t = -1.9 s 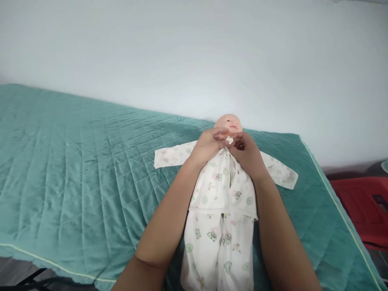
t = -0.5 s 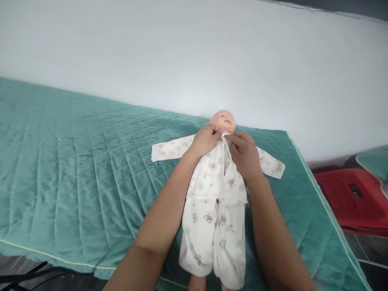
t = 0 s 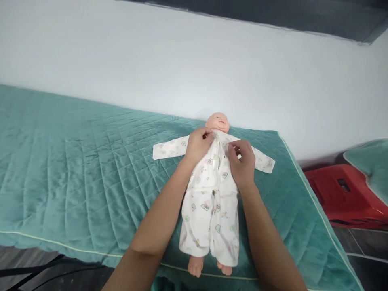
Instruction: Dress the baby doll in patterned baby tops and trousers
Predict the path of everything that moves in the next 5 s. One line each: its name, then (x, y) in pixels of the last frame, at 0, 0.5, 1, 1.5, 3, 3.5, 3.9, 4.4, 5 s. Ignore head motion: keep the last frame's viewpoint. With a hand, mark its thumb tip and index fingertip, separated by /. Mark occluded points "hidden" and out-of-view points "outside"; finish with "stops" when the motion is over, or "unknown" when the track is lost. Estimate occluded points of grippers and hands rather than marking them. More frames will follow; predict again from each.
left hand: (213, 133)/(214, 137) (219, 144)/(219, 145) (219, 141)/(218, 145) (219, 141)/(217, 148) (216, 144)/(216, 150) (214, 163)/(214, 163) (216, 160)/(213, 162) (221, 159)/(219, 161) (219, 164)/(218, 165)
right hand: (229, 147)/(226, 146) (222, 146)/(224, 146) (222, 147)/(221, 143) (216, 152)/(219, 143) (215, 161)/(223, 164) (223, 163)/(234, 170) (220, 159)/(225, 168) (220, 161)/(223, 173) (223, 157)/(220, 163)

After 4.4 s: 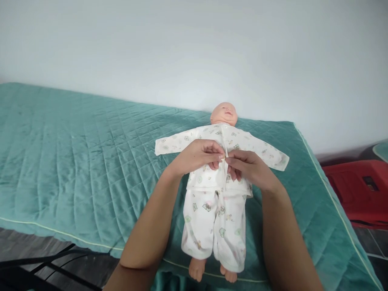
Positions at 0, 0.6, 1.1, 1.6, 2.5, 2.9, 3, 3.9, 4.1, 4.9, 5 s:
left hand: (227, 157)/(224, 159) (224, 162)/(224, 163) (218, 163)/(224, 161) (223, 160)/(224, 157) (218, 161)/(223, 161) (218, 160)/(223, 158) (218, 160)/(224, 158) (223, 158)/(224, 160) (224, 159)/(225, 161) (190, 143)/(199, 130) (185, 147)/(191, 131)
right hand: (225, 159)/(229, 172) (229, 154)/(226, 161) (229, 152)/(229, 158) (225, 159)/(227, 157) (224, 161)/(225, 164) (223, 161)/(225, 163) (222, 161)/(225, 163) (224, 160)/(225, 161) (224, 160)/(225, 160) (246, 143)/(245, 134) (248, 146)/(248, 136)

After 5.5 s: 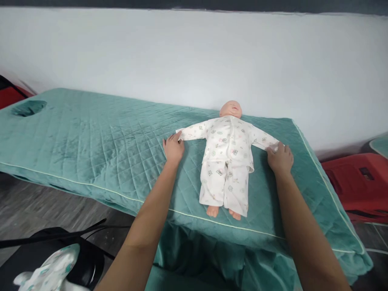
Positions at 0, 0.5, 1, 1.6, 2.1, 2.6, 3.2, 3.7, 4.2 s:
left hand: (181, 140)/(181, 132) (176, 139)/(180, 133) (191, 180)/(196, 172) (201, 208)/(203, 207) (224, 214)/(229, 205) (224, 215)/(227, 212) (216, 213)/(218, 193) (208, 137)/(212, 138) (212, 126)/(218, 127)
right hand: (269, 148)/(279, 143) (274, 153)/(282, 146) (253, 200)/(251, 188) (226, 210)/(223, 210) (244, 220)/(245, 208) (249, 223)/(246, 225) (260, 198)/(258, 193) unknown

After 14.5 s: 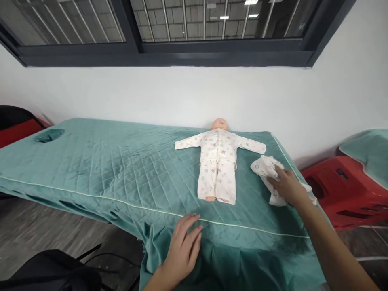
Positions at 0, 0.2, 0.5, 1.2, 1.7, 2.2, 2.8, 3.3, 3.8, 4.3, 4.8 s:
left hand: (194, 237)/(202, 228) (197, 183)/(201, 175) (212, 138)/(214, 134) (216, 132)/(219, 129) (216, 132)/(220, 129) (216, 134)/(219, 134) (218, 135)/(219, 135) (219, 136)/(221, 136) (216, 142)/(218, 143) stops
right hand: (271, 174)/(277, 166) (271, 172)/(282, 158) (229, 144)/(230, 137) (218, 134)/(218, 132) (218, 133)/(217, 131) (222, 141)/(220, 136) (220, 142)/(218, 136) (222, 141)/(221, 137) (222, 147)/(222, 144) (220, 146)/(219, 145) (222, 146)/(219, 145)

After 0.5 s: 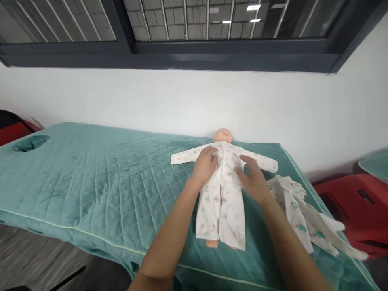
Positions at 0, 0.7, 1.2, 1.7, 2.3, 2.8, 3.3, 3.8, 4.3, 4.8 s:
left hand: (216, 155)/(219, 150) (220, 146)/(224, 142) (221, 146)/(226, 142) (221, 150)/(225, 149) (224, 151)/(224, 150) (224, 152)/(227, 152) (221, 160)/(223, 162) stops
right hand: (238, 166)/(239, 156) (223, 149)/(223, 145) (223, 148)/(221, 144) (228, 159)/(225, 152) (225, 159)/(223, 151) (228, 158)/(227, 153) (229, 167)/(228, 163) (227, 166)/(225, 164) (228, 166)/(224, 165) (229, 165)/(225, 162)

